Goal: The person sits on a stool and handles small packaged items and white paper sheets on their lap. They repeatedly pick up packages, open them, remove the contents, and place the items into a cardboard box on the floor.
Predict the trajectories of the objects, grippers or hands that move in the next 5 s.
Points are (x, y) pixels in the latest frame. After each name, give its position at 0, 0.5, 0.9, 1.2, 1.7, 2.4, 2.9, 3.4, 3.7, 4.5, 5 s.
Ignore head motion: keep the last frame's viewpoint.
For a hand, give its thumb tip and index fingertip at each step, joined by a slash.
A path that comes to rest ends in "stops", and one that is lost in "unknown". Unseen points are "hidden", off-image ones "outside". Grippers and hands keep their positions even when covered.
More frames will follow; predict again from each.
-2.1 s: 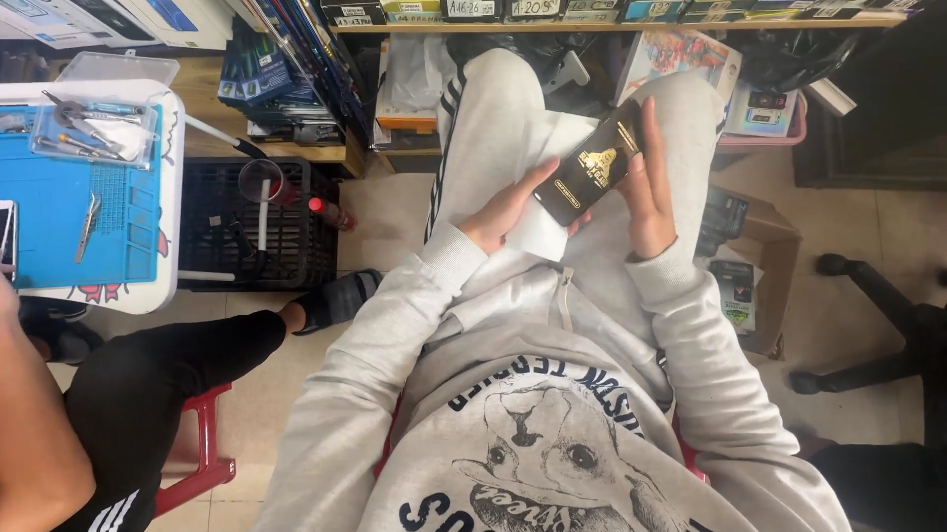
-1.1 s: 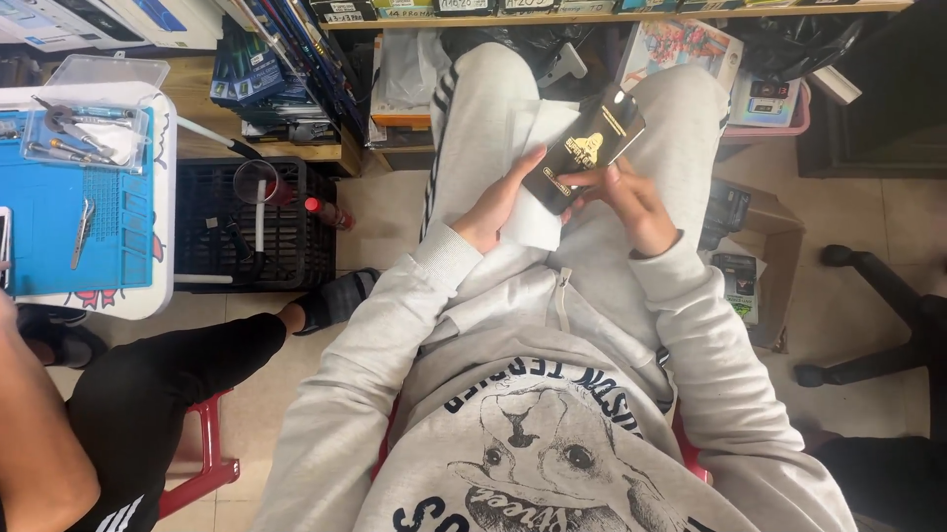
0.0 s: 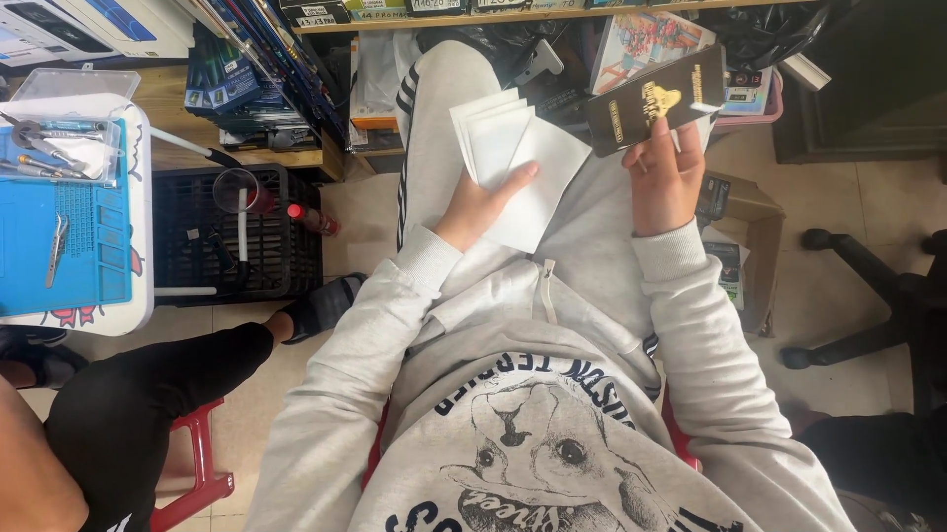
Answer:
black screen protector with gold logo: (657, 99) (655, 100) (649, 102) (645, 103) (630, 110) (599, 122) hidden hidden hidden hidden hidden
white paper sleeve: (539, 185) (541, 190) (541, 190) (545, 188) (544, 185) (541, 189) (542, 186) (560, 173) (599, 158) (704, 262) hidden
stack of white paper sleeves: (493, 136) (500, 141) (506, 145) (506, 145) (503, 143) (505, 142) (498, 137) (508, 140) (512, 145) (529, 172) (518, 176)
left hand: (549, 168)/(517, 133) (551, 180)/(522, 135) (548, 181)/(540, 149) (545, 177)/(543, 148) (542, 173)/(540, 144) (554, 176)/(536, 142) (550, 170)/(531, 136) (556, 180)/(537, 144) (555, 167)/(544, 151) (561, 175)/(568, 166) (549, 153)/(543, 161)
right hand: (659, 117)/(657, 107) (655, 117)/(659, 96) (647, 126)/(658, 91) (642, 127)/(643, 116) (634, 130)/(630, 116) (596, 149)/(646, 86) (567, 175)/(582, 120) (589, 152)/(594, 122) (638, 147)/(641, 134) (731, 273)/(733, 274) (767, 197)/(759, 197)

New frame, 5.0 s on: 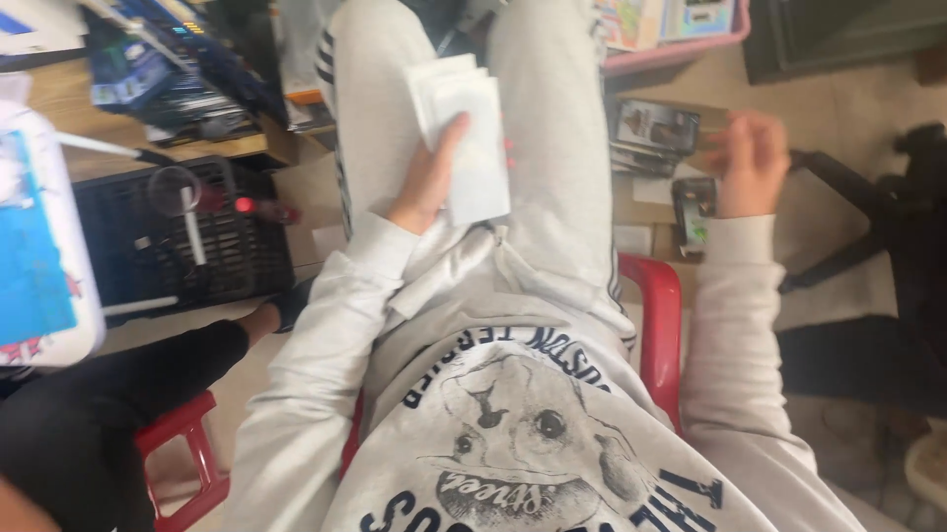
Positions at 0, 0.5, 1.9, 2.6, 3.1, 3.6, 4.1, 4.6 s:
stack of white paper sleeves: (463, 137) (462, 131) (478, 138) (485, 133) (483, 129) (474, 149) (479, 135) (466, 139)
white paper sleeve: hidden (480, 160) (518, 141) (521, 158) (524, 147) (496, 122) (501, 181) (493, 164)
black screen protector with gold logo: hidden hidden hidden hidden (579, 58) (620, 57) (548, 91) (526, 73)
left hand: (489, 108)/(491, 117) (492, 113)/(484, 112) (518, 158)/(515, 151) (518, 166)/(512, 169) (509, 154)/(502, 169) (480, 124)/(485, 144) (500, 144)/(508, 157) (482, 124)/(496, 126)
right hand: (736, 126)/(728, 127) (496, 114)/(505, 118) (550, 80)/(552, 76) (549, 98)/(547, 102) (595, 55)/(590, 66) (676, 40)/(670, 17) (586, 63)/(600, 30) (544, 93)/(547, 32)

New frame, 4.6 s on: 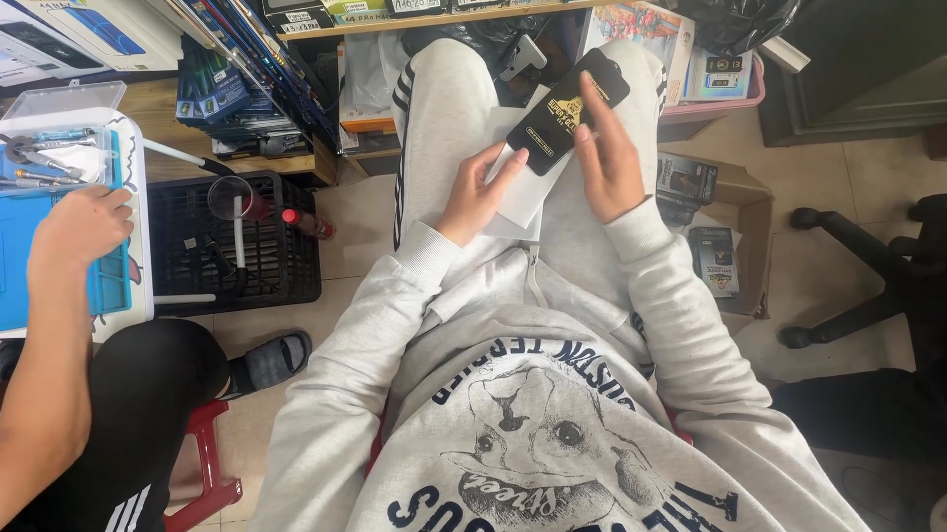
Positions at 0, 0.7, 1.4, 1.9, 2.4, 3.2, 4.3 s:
black screen protector with gold logo: (567, 112) (565, 111) (567, 109) (576, 123) (575, 119) (573, 116) (542, 92)
left hand: (524, 153)/(535, 157) (528, 152)/(533, 159) (528, 154)/(534, 155) (535, 163)/(543, 167) (535, 164)/(546, 161) (536, 167)/(543, 160) (513, 151)/(521, 144)
right hand: (582, 129)/(588, 80) (576, 133)/(567, 89) (571, 139)/(546, 116) (589, 124)/(601, 74) (592, 126)/(584, 82) (589, 121)/(576, 86) (535, 167)/(514, 137)

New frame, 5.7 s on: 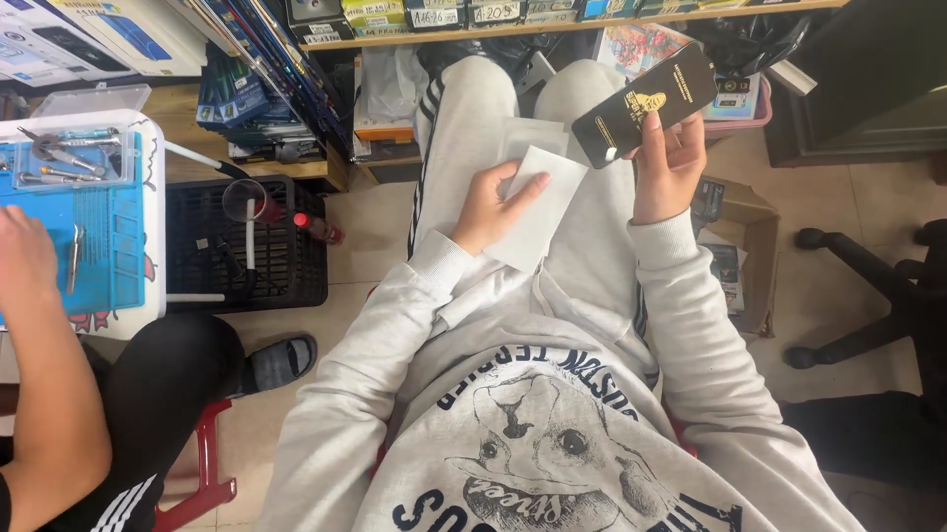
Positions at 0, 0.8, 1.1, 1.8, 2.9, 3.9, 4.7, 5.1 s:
stack of white paper sleeves: (530, 148) (528, 149) (530, 149) (527, 143) (537, 192) (519, 152) (512, 158) (511, 155)
white paper sleeve: (536, 208) (541, 212) (541, 212) (536, 206) (726, 252) hidden hidden hidden
black screen protector with gold logo: (644, 105) (607, 122) (599, 125) (567, 153) hidden hidden hidden hidden
white paper sleeve: hidden hidden hidden hidden hidden (538, 194) (543, 168) (541, 173)
left hand: (554, 178)/(552, 180) (552, 182)/(558, 180) (551, 180)/(559, 181) (548, 172)/(551, 171) (542, 170)/(560, 184) (544, 189)/(538, 162) (523, 175)/(515, 178) (531, 181)/(521, 185)
right hand: (652, 113)/(657, 113) (611, 135)/(621, 110) (594, 142)/(628, 108) (543, 187)/(557, 144) (753, 256)/(750, 260) (552, 152)/(562, 138) (578, 146)/(584, 134) (594, 136)/(587, 135)

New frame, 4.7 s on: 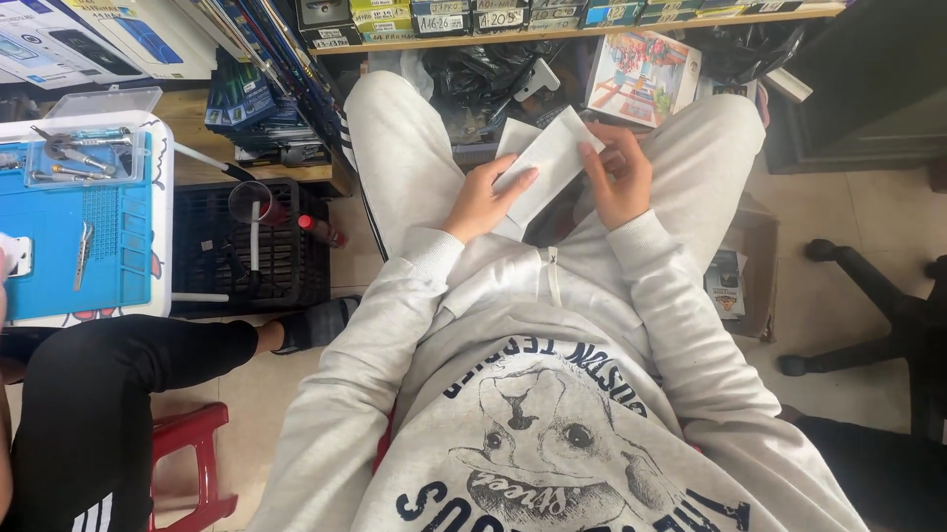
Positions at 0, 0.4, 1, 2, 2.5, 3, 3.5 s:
stack of white paper sleeves: (516, 155) (516, 152) (519, 153) (498, 162) (523, 180) (509, 183) (502, 184)
white paper sleeve: (547, 166) (546, 170) (545, 180) (531, 160) (544, 192) (533, 191) (520, 176)
black screen protector with gold logo: hidden hidden hidden (641, 124) (582, 155) (560, 136) (541, 118)
left hand: (528, 171)/(520, 176) (536, 177)/(526, 182) (540, 178)/(528, 183) (517, 164)/(509, 180) (547, 182)/(549, 191) (530, 169)/(536, 175) (514, 157)/(524, 164)
right hand: (582, 144)/(589, 131) (599, 134)/(591, 133) (582, 152)/(578, 158) (672, 113)/(669, 111) (605, 130)/(604, 128) (584, 149)/(597, 103) (541, 193)/(524, 163)

